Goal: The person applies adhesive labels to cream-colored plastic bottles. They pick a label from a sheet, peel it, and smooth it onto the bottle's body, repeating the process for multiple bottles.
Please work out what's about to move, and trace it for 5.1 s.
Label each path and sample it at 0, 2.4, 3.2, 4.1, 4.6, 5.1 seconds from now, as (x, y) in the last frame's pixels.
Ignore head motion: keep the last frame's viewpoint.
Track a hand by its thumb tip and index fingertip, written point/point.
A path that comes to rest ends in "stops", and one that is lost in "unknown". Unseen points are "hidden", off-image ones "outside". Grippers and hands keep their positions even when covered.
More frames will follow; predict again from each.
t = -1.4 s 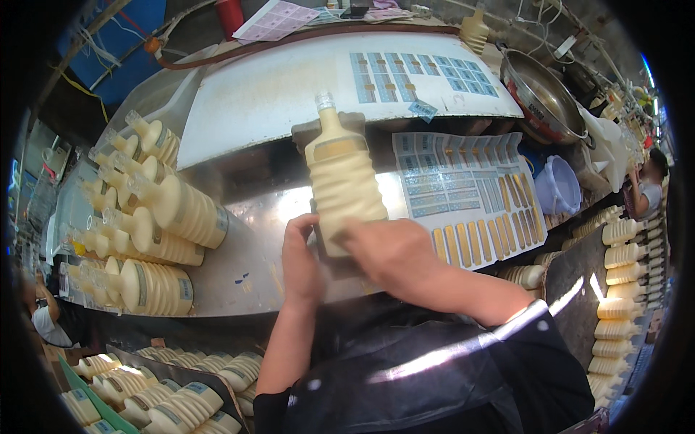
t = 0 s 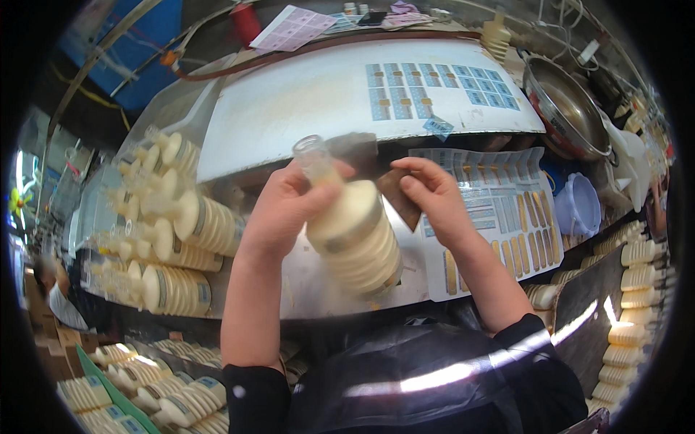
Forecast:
cream ribbed bottle: (350, 230) (218, 83) stops
cream ribbed bottle: hidden (582, 414) (591, 329) (366, 215) (358, 215) (356, 215)
flat brown scraper: (400, 196) (590, 419) (628, 341) (416, 263) (471, 228) hidden
left hand: (340, 186)/(345, 169) (203, 5)/(196, 3) (506, 214)/(521, 178) (365, 221)/(337, 188) (360, 229)/(317, 185) (351, 243)/(305, 201)

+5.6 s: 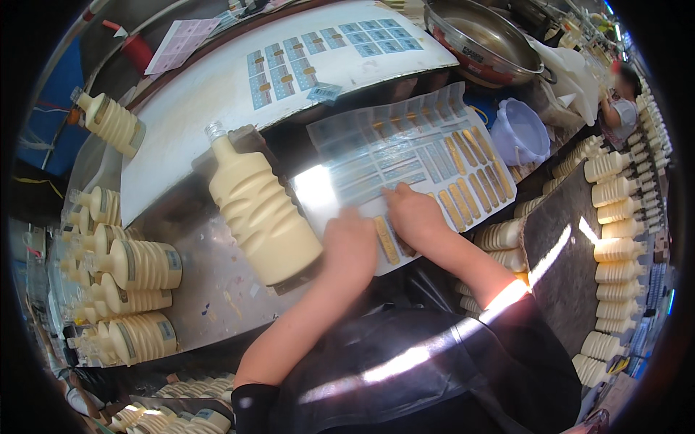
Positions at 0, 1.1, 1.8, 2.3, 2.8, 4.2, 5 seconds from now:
flat brown scraper: hidden hidden (368, 239) (293, 218) (292, 216) (312, 212) (306, 211)
long blue strip label: hidden (360, 199) (301, 219) (241, 188) (248, 188) (259, 187) (256, 188)
left hand: (365, 243)/(363, 231) (371, 215)/(365, 202) (295, 236)/(285, 212) (227, 191)/(217, 180) (225, 190)/(232, 182) (235, 186)/(235, 177) (228, 185)/(234, 180)
right hand: (394, 208)/(390, 195) (372, 202)/(364, 198) (311, 211)/(320, 209) (254, 176)/(268, 177) (258, 176)/(270, 177) (272, 165)/(272, 162) (261, 166)/(271, 166)

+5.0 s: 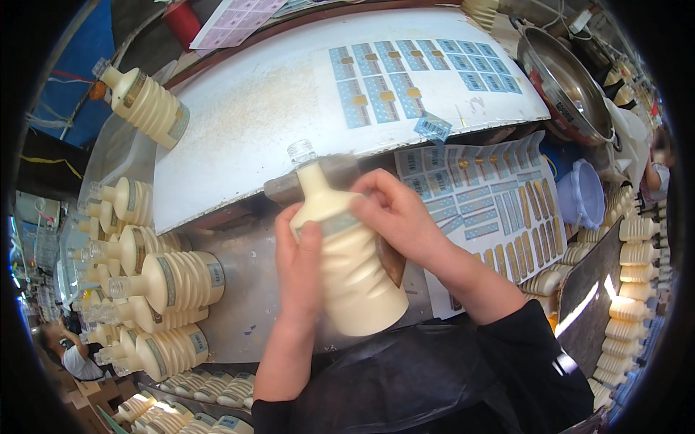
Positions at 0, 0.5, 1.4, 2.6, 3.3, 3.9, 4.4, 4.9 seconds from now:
flat brown scraper: (393, 260) (394, 260) (406, 250) (392, 260) (361, 221) (330, 183) (388, 245) (391, 248)
left hand: (304, 219)/(305, 206) (293, 222)/(301, 203) (252, 239)/(296, 203) (310, 215)/(310, 208) (284, 225)/(299, 212) (324, 215)/(305, 198) (313, 213)/(300, 196) (319, 213)/(300, 197)
right hand: (348, 203)/(355, 199) (349, 204)/(354, 198) (370, 194)/(350, 192) (343, 210)/(357, 190) (324, 291)/(306, 279) (339, 186)/(336, 143) (352, 192)/(352, 187) (351, 200)/(341, 195)

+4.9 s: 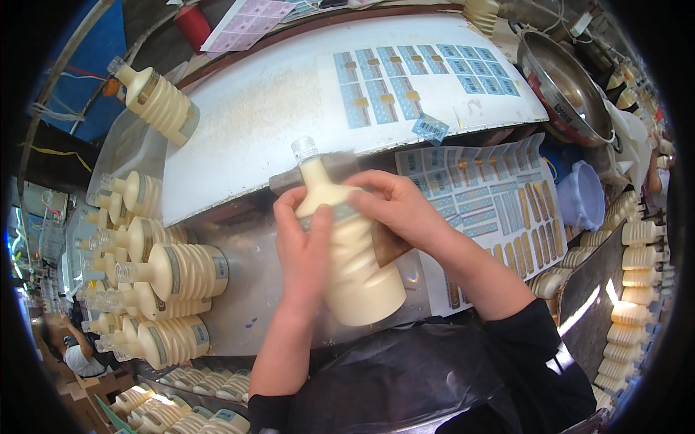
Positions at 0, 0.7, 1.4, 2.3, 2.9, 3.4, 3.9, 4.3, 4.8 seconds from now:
cream ribbed bottle: (349, 250) (349, 250) (349, 246) (350, 248) (345, 245) (347, 243) (350, 230) (343, 241) (343, 242)
flat brown scraper: (390, 243) (337, 171) (354, 166) (309, 166) (343, 156) (366, 151) (413, 160) (445, 167) (454, 192)
long blue strip label: (339, 213) (330, 215) (330, 212) (329, 208) (328, 206) (335, 203) (348, 194) (327, 205) (329, 200)
left hand: (321, 206)/(304, 191) (317, 212)/(310, 194) (360, 303)/(333, 287) (377, 300)/(357, 280) (325, 230)/(283, 206) (288, 207)/(302, 193) (298, 224)/(293, 203) (344, 275)/(299, 234) (356, 302)/(310, 268)
right hand: (352, 195)/(343, 191) (346, 167)/(344, 136) (362, 160)/(359, 131) (317, 167)/(313, 134) (350, 153)/(351, 121) (370, 152)/(373, 123) (281, 193)/(276, 182) (444, 141)/(439, 131) (442, 149)/(442, 143)

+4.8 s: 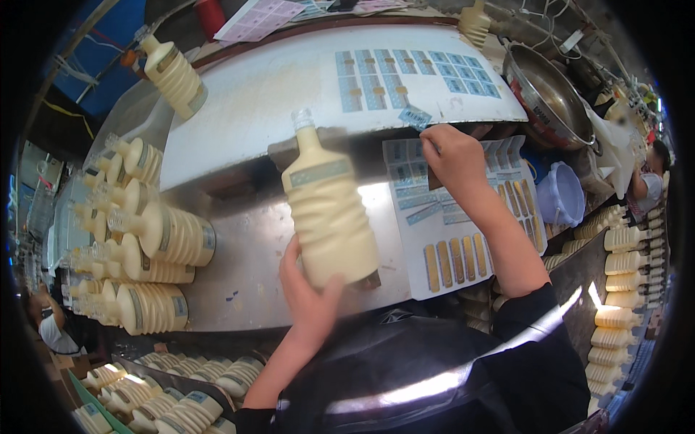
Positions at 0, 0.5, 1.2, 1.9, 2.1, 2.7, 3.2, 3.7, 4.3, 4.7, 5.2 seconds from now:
cream ribbed bottle: (329, 214) (328, 215) (328, 215) (326, 211) (326, 210) (328, 210) (325, 207) (325, 207) (328, 199) (323, 212) (328, 216)
flat brown scraper: (434, 177) hidden hidden (390, 283) (392, 285) (396, 287) (379, 294) (378, 301) (387, 301) (520, 133) (487, 196)
blue barcode label: (415, 117) (406, 116) (342, 264) (344, 258) (344, 259) (345, 258) (344, 260) (345, 260) (358, 257) (504, 90) (454, 153)
left hand: (338, 277)/(296, 239) (334, 277)/(296, 244) (320, 271)/(296, 236) (324, 248)/(294, 225) (326, 249)/(295, 227) (318, 258)/(291, 239) (336, 267)/(324, 248) (342, 260)/(333, 238) (337, 258)/(333, 250) (328, 276)/(291, 242) (336, 281)/(295, 245)
right hand: (424, 138)/(425, 132) (419, 132)/(420, 124) (373, 272)/(372, 265) (354, 248)/(358, 226) (353, 250)/(360, 232) (379, 243)/(374, 232) (363, 250)/(362, 241) (361, 254)/(363, 247) (360, 260)/(357, 243) (513, 89)/(512, 92) (556, 89)/(561, 93)

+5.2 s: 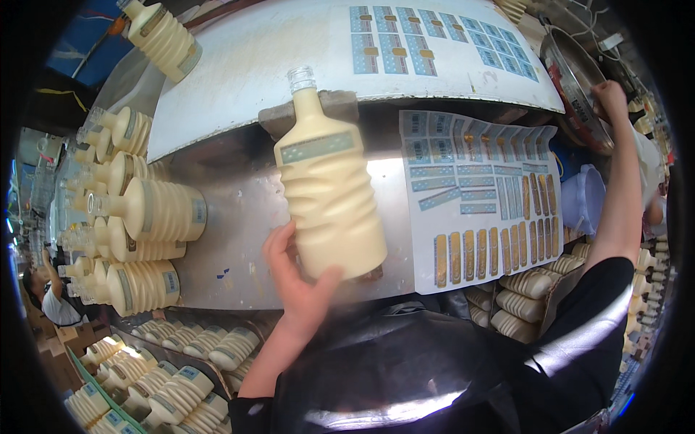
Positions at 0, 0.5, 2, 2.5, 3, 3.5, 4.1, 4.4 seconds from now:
flat brown scraper: (515, 193) (418, 299) (403, 285) (396, 287) (404, 231) hidden hidden hidden
long blue strip label: (317, 148) (322, 136) (320, 132) (321, 133) (320, 131) (324, 129) stops
blue barcode label: (483, 139) (353, 254) (345, 241) (344, 241) (346, 239) (348, 239) (344, 250) (351, 236)
left hand: (333, 267)/(290, 223) (307, 251)/(295, 214) (321, 243)/(297, 210) (329, 248)/(298, 210) (340, 253)/(299, 209) (300, 238)/(299, 208) (310, 231)/(299, 206) (285, 226)/(293, 206)
right hand: (594, 86)/(597, 91) (370, 243)/(374, 247) (366, 239)/(379, 201) (363, 246)/(383, 202) (405, 205)/(395, 194) (341, 305)/(329, 299) (368, 263)/(367, 244) (330, 309)/(322, 303)

